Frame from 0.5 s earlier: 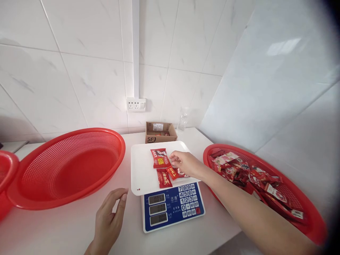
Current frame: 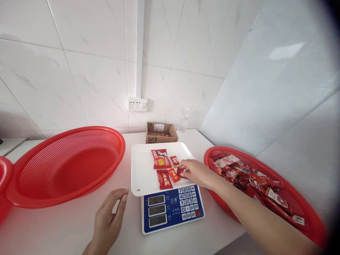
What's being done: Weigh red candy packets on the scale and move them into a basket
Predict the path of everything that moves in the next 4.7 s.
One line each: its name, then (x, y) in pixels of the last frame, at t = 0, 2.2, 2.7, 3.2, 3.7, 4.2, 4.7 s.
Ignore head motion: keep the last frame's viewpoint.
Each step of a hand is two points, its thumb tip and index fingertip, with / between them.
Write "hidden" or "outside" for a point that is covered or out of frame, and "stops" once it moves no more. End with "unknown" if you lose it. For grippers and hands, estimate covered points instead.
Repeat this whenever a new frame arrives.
small orange-red candy packet: hidden hidden hidden (226, 175) (170, 164) (158, 164) (158, 164)
right hand: (181, 173)/(178, 169) (213, 181)/(211, 183) unknown

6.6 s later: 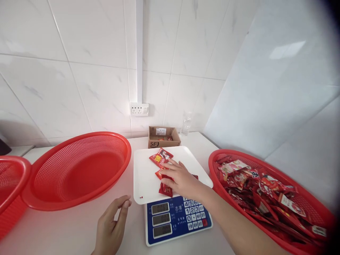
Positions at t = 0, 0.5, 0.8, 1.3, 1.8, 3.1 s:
large red packet with yellow label: (161, 157) (161, 157) (161, 157) (161, 157) (158, 158) (168, 160)
maroon packet with white label: (194, 177) (186, 177) (181, 173) hidden hidden (187, 176)
right hand: (162, 178)/(157, 175) (189, 182)/(183, 175) (184, 177)/(179, 171) (172, 174)/(170, 167) (159, 163)/(158, 157) unknown

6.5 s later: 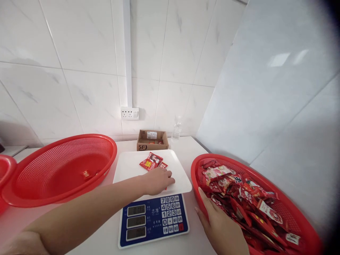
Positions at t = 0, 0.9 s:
small red and white candy packet: (163, 166) (169, 170)
left hand: (166, 185)/(172, 186) (169, 174)/(168, 169)

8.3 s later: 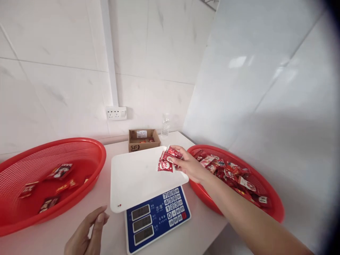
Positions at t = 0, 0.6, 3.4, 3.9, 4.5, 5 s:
square red packet with white round logo: (165, 166) (141, 171) stops
long red candy bar packet: (174, 153) (163, 168) (148, 182) stops
dark red candy bar packet with white label: hidden hidden hidden (206, 168) (173, 162) (153, 169)
red packet with checkered edge: hidden hidden hidden (212, 163) (182, 154) (161, 161)
right hand: (170, 158)/(170, 148) (161, 172)/(159, 157) (208, 176)/(201, 168) (216, 167)/(207, 160) (176, 159)/(176, 153) (163, 165)/(161, 164)

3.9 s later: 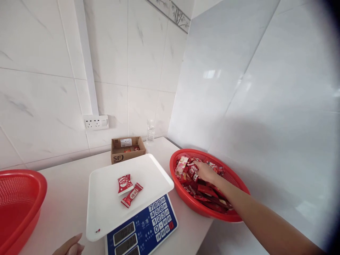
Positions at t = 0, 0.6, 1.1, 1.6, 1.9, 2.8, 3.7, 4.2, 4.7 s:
long red candy bar packet: (132, 195) (132, 195) (132, 195) (132, 195) (131, 202) (129, 205) stops
dark red candy bar packet with white label: (190, 172) (158, 171) (138, 180) stops
red packet with checkered edge: (194, 166) (166, 161) (147, 171) (145, 186) stops
right hand: (199, 170)/(190, 164) (161, 167)/(161, 161) (148, 174)/(146, 174) (144, 191)/(139, 183) (133, 201)/(133, 199) (145, 187)/(145, 180) unknown

